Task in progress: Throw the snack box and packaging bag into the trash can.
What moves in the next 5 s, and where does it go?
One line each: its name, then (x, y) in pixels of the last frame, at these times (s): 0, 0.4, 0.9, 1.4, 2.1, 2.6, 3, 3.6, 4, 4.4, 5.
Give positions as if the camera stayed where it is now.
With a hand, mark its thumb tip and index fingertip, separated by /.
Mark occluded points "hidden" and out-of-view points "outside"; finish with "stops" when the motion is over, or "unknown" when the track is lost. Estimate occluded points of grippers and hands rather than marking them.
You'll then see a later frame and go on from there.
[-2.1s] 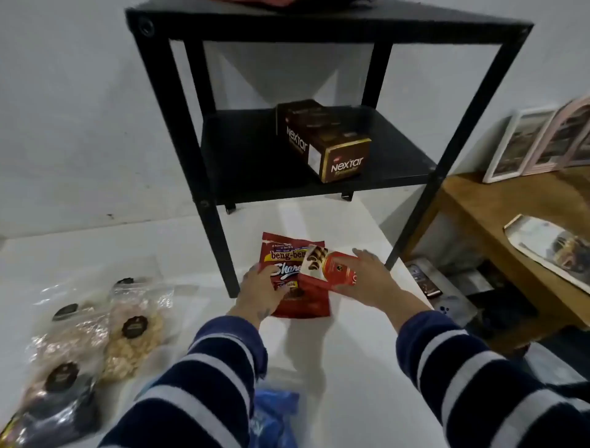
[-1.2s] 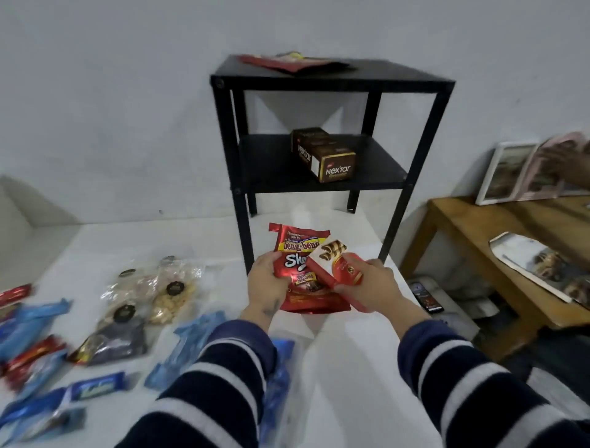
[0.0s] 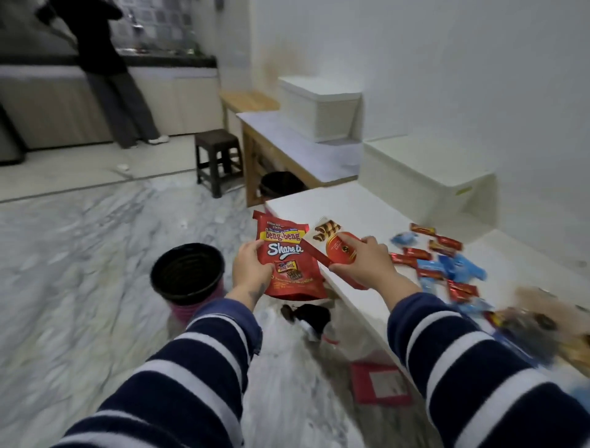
red Beng-Beng Share It pouch: (288, 257) (199, 246) (168, 232) (176, 263) (180, 285) stops
red and white snack box: (335, 248) (242, 238) (208, 232) (200, 265) (198, 291) stops
left hand: (271, 262)/(261, 238) (186, 253)/(173, 235) (158, 233)/(145, 225) (172, 262)/(162, 257) (166, 216)/(161, 214) (222, 172)/(221, 169) (304, 199)/(310, 195) (509, 296)/(510, 290) outside outside outside
right hand: (328, 264)/(339, 231) (228, 243)/(237, 218) (195, 221)/(201, 209) (187, 254)/(195, 247) (185, 213)/(193, 212) (235, 168)/(245, 166) (319, 204)/(334, 203) (547, 328)/(567, 331) outside outside outside

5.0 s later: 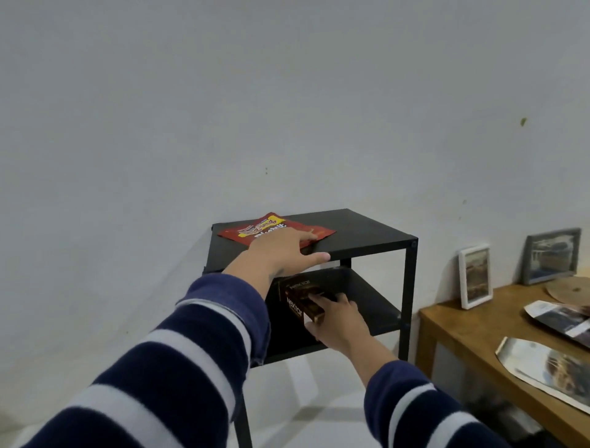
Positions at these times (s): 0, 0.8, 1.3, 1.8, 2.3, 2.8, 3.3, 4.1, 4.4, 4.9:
red Beng-Beng pouch with torn strip: (275, 231) (104, 335) hidden hidden hidden hidden hidden hidden hidden hidden
brown Nextar box: (304, 300) (232, 420) hidden hidden hidden hidden hidden hidden hidden hidden
left hand: (328, 252)/(318, 232) outside/(4, 249) unknown
right hand: (306, 320)/(310, 290) outside/(268, 368) unknown

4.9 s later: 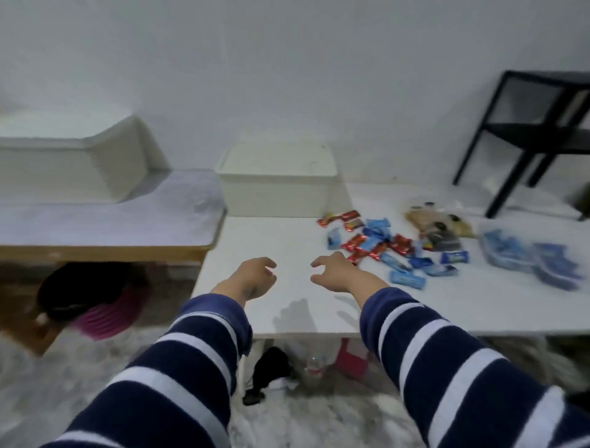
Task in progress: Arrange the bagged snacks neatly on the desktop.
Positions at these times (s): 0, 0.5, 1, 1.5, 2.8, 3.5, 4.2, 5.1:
clear bag of dark seeds: (441, 236) (441, 236) (439, 237) (431, 245) stops
left hand: (272, 273)/(275, 264) (413, 239)/(410, 234) (443, 228)/(430, 220) (448, 236)/(422, 208) (439, 241)/(428, 212) (436, 242)/(425, 213) (436, 242)/(428, 212) (435, 240)/(431, 211)
right hand: (312, 275)/(312, 263) (443, 249)/(437, 241) (463, 223)/(456, 218) (449, 206)/(447, 199) (457, 203)/(455, 204) (454, 203)/(451, 204) (446, 202)/(444, 203) (440, 200)/(440, 203)

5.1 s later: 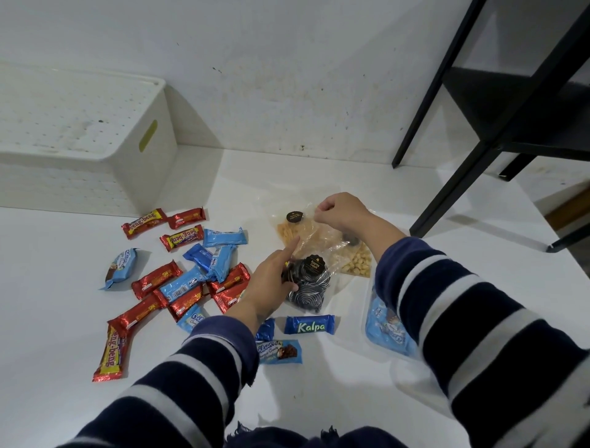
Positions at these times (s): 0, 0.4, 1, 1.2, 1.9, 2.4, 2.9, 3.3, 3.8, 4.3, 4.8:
clear bag of dark seeds: (312, 274) (312, 275) (303, 269) (302, 268) (301, 268) (300, 267) (300, 236) (261, 165) (233, 142) stops
light blue snack bar: (225, 237) (225, 237) (225, 237) (225, 237) (225, 237) (225, 237) (225, 237) (230, 218) (229, 215) (239, 227) (252, 230)
left hand: (292, 284)/(296, 235) (292, 285)/(297, 235) (286, 281)/(283, 229) (287, 280)/(283, 229) (304, 220)/(305, 228) (293, 278)/(287, 237) (254, 236)/(245, 218) (257, 239)/(239, 204) (256, 237)/(239, 202) (256, 239)/(239, 202) (317, 237)/(279, 206)
right hand: (316, 215)/(317, 219) (308, 213)/(307, 216) (337, 225)/(333, 223) (339, 223)/(330, 223) (314, 221)/(316, 227) (311, 239)/(317, 213) (307, 239)/(301, 202) (272, 171)/(266, 137) (244, 148)/(240, 118) (280, 179)/(269, 170) (308, 186)/(308, 173)

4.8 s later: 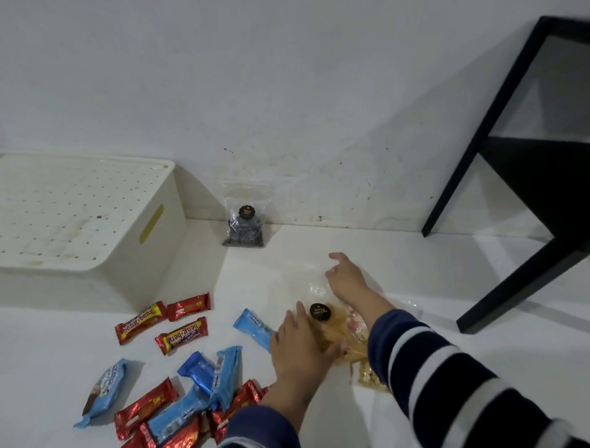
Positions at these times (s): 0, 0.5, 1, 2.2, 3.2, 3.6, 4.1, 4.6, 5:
clear bag of orange sticks: (330, 325) (332, 342) (341, 367) (341, 371) (337, 366) (335, 369) (336, 367) (333, 360) (323, 337)
left hand: (343, 341)/(296, 298) (332, 369)/(320, 304) (333, 395)/(332, 330) (336, 396)/(334, 331) (333, 391)/(327, 328) (337, 312)/(332, 317) (336, 311)/(338, 320) (328, 361)/(318, 327) (276, 318)/(257, 293)
right hand: (330, 271)/(328, 254) (371, 290)/(362, 285) (382, 316)/(373, 310) (345, 300)/(346, 302) (375, 307)/(364, 302) (361, 322)/(344, 313) (358, 307)/(352, 314) (346, 349)/(346, 308) (348, 330)/(335, 299)

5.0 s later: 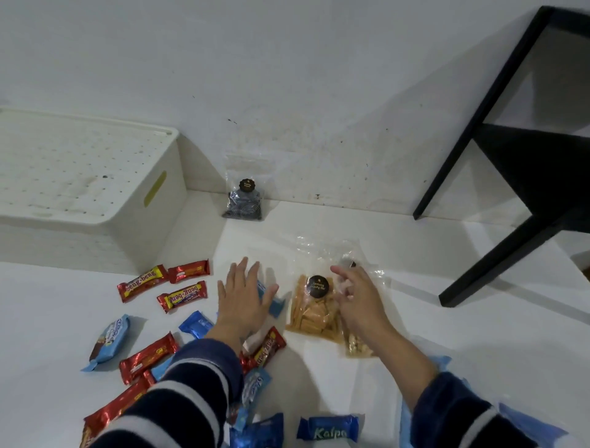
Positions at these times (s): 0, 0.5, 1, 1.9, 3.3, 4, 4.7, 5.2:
clear bag of orange sticks: (316, 299) (286, 205) stops
clear bag of peanuts: (360, 340) (360, 340) (360, 340) (366, 320) (350, 341) stops
left hand: (273, 283)/(255, 260) (280, 289)/(253, 259) (280, 287)/(253, 259) (380, 350)/(349, 292) (340, 355)/(333, 294) (337, 357)/(334, 295) (337, 360)/(338, 298) (336, 361)/(336, 299)
right hand: (340, 295)/(329, 266) (308, 201)/(298, 179) (303, 204)/(295, 184) (393, 278)/(379, 276) (394, 303)/(382, 302) (372, 294)/(371, 297) (360, 290)/(358, 291) (352, 287)/(349, 288)

